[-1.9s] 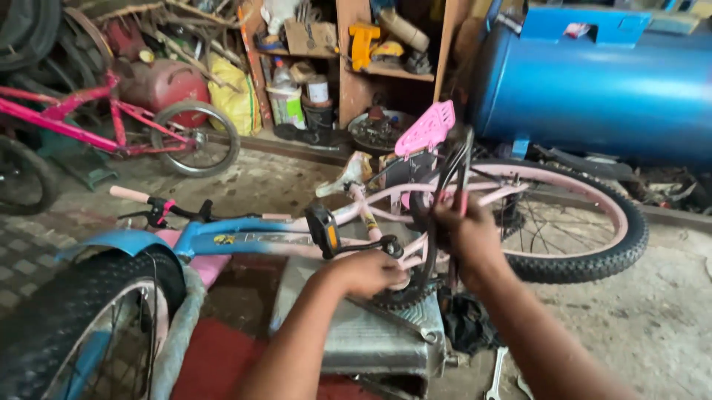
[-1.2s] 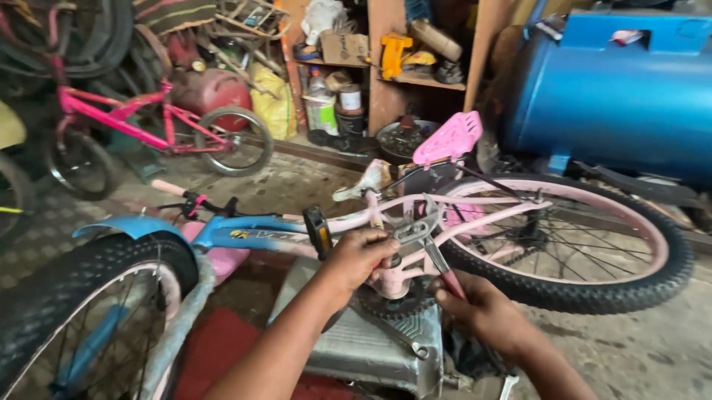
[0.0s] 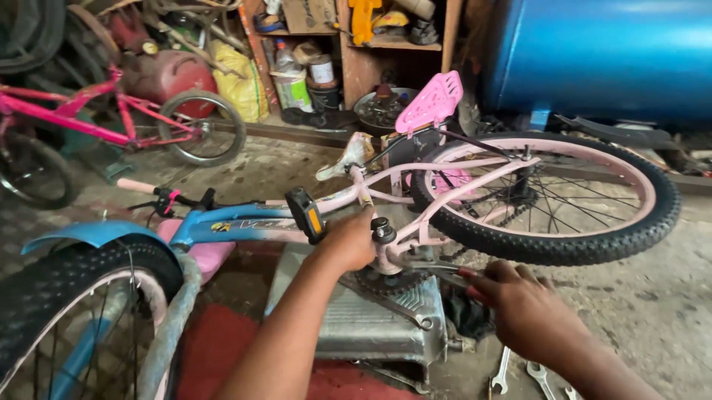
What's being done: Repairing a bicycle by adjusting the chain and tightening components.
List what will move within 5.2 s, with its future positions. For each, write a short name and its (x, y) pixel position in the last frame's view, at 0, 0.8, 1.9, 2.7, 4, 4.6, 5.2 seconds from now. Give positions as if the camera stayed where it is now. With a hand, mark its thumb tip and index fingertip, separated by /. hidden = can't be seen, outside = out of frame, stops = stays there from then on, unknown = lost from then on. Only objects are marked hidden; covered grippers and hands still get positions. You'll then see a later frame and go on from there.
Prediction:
red-handled groove-joint pliers: (454, 273) (425, 267) (421, 266) (424, 261) stops
left hand: (374, 234)/(376, 213) (368, 243)/(374, 226) (376, 247)/(372, 232) (366, 249)/(371, 230) (387, 235)/(382, 217) (386, 233)/(376, 225) (388, 236)/(373, 224)
right hand: (472, 294)/(465, 277) (449, 320)/(434, 267) (423, 285)/(423, 263) (427, 281)/(431, 265) (429, 287)/(441, 280) (451, 308)/(426, 275) (452, 302)/(439, 276)

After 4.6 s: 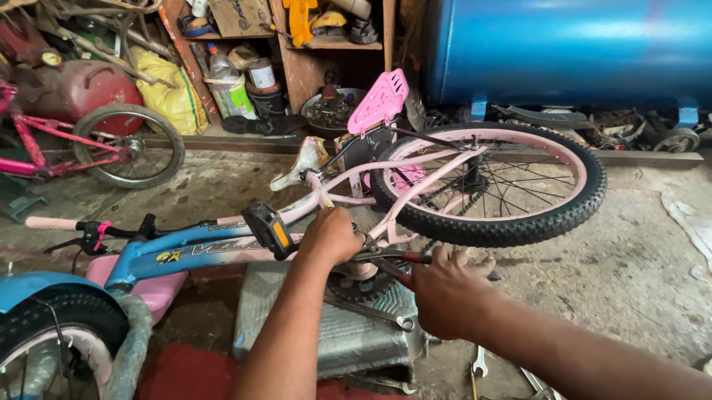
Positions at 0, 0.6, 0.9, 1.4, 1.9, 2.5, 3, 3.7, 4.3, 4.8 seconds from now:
right hand: (436, 303)/(405, 273) (436, 296)/(418, 273) (433, 303)/(410, 272) (433, 308)/(420, 269) (438, 308)/(415, 269) (438, 306)/(406, 275) (438, 307)/(424, 278) (430, 305)/(419, 268) stops

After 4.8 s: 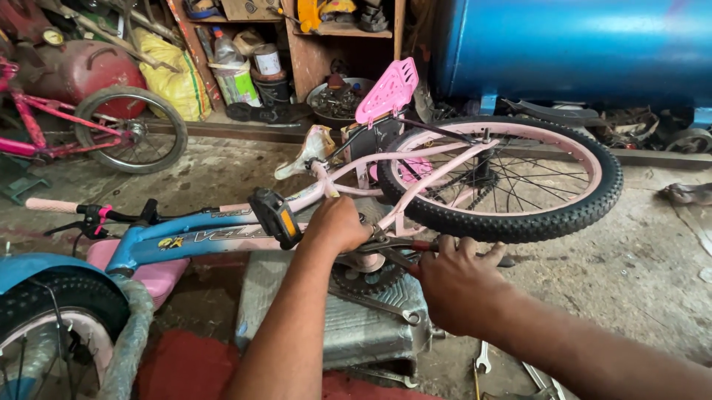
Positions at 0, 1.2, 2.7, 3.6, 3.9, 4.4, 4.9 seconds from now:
red-handled groove-joint pliers: (409, 250) (406, 234) (435, 283) (402, 297) (396, 288) (434, 281) (430, 279)
pink and blue bicycle: (335, 204) (333, 204) (343, 219) (343, 220) (337, 217) stops
left hand: (363, 229)/(348, 220) (363, 229)/(347, 221) (360, 264)/(341, 247) (361, 255)/(352, 247) (359, 250)/(350, 240) (355, 251)/(350, 242) (364, 250)/(349, 245)
right hand: (439, 289)/(430, 265) (440, 248)/(426, 231) (423, 302)/(435, 272) (394, 329)/(414, 273) (397, 324)/(396, 284) (389, 322)/(407, 276) (410, 308)/(426, 269)

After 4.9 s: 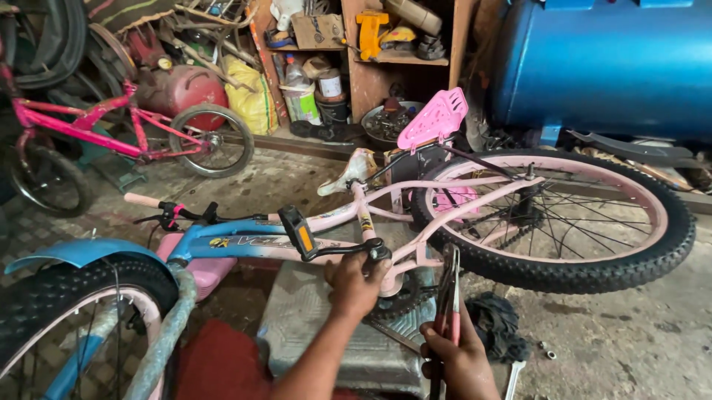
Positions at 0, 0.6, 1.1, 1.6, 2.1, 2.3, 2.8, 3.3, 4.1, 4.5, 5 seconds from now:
red-handled groove-joint pliers: (449, 302) (413, 249) (403, 243) (414, 301) (398, 300) (390, 299) (384, 300) (384, 299) (385, 298) (386, 296) (373, 298)
left hand: (389, 264)/(376, 257) (392, 245)/(401, 255) (377, 247)/(379, 258) (395, 274)/(400, 279) (370, 241)/(364, 236) (372, 240)/(369, 244) (372, 244)/(369, 251) (370, 261)/(365, 243) (378, 258)/(367, 237) (378, 258)/(369, 236) (371, 238)/(362, 232)
right hand: (425, 328)/(448, 291) (419, 265)/(415, 263) (429, 265)/(436, 273) (418, 336)/(409, 328) (400, 317)/(382, 302) (386, 329)/(366, 306) (392, 349)/(356, 311) (387, 338)/(355, 302) (392, 336)/(354, 301) (397, 334)/(352, 300) (371, 317)/(356, 300)

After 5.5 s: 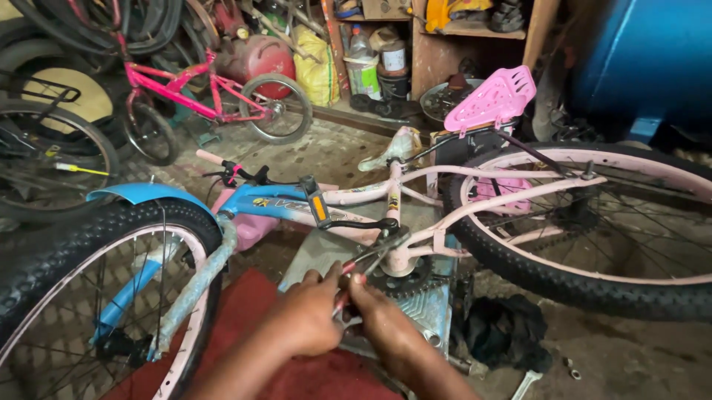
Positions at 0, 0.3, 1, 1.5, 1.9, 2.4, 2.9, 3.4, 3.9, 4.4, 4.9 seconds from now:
red-handled groove-joint pliers: (356, 270) (364, 279) (404, 301) (400, 300) (397, 301) (409, 306) (426, 299) (418, 294) (414, 293) (408, 295) (386, 291)
left hand: (351, 326)/(343, 262) (348, 338)/(344, 277) (380, 287)/(381, 291) (391, 281)/(399, 288) (390, 279)/(396, 285) (382, 255)/(377, 236) (405, 267)/(399, 283) (397, 257)/(395, 256) (389, 240)/(389, 233) (397, 244)/(392, 235) (399, 242)/(392, 236)
right hand: (362, 273)/(331, 288) (349, 307)/(337, 305) (395, 362)/(392, 346) (383, 340)/(371, 308) (381, 333)/(368, 310) (412, 335)/(405, 327) (435, 362)/(417, 337) (434, 331)/(405, 305) (406, 324)/(398, 301) (403, 314)/(385, 313) (389, 303)/(376, 298)

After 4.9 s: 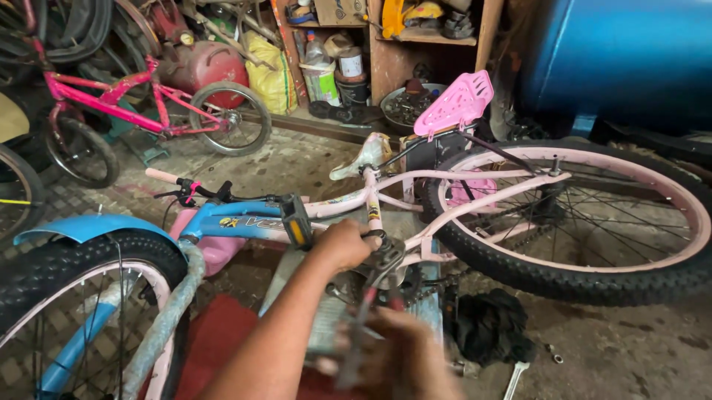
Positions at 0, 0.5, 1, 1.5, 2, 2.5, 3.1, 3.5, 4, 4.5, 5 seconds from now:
red-handled groove-joint pliers: (378, 291) (385, 294) (391, 287) (404, 282) (387, 290) (437, 295) (452, 326) (457, 303) (404, 297) (402, 301) (413, 293)
left hand: (380, 243)/(373, 237) (388, 243)/(366, 245) (384, 241)/(368, 239) (375, 245)/(363, 240) (374, 248)/(360, 245) (357, 259)/(355, 238) (365, 255)/(353, 248) (369, 262)/(359, 232) (386, 236)/(377, 239) (380, 235)/(377, 228) (391, 278)/(396, 284)
right hand: (382, 303)/(368, 300) (374, 340)/(352, 322) (386, 325)/(362, 323) (421, 305)/(394, 327) (385, 319)/(365, 328) (447, 339)/(435, 317) (463, 377)/(445, 346) (468, 351)/(453, 324) (406, 326)/(394, 310) (415, 344)/(391, 314) (426, 350)/(417, 333)

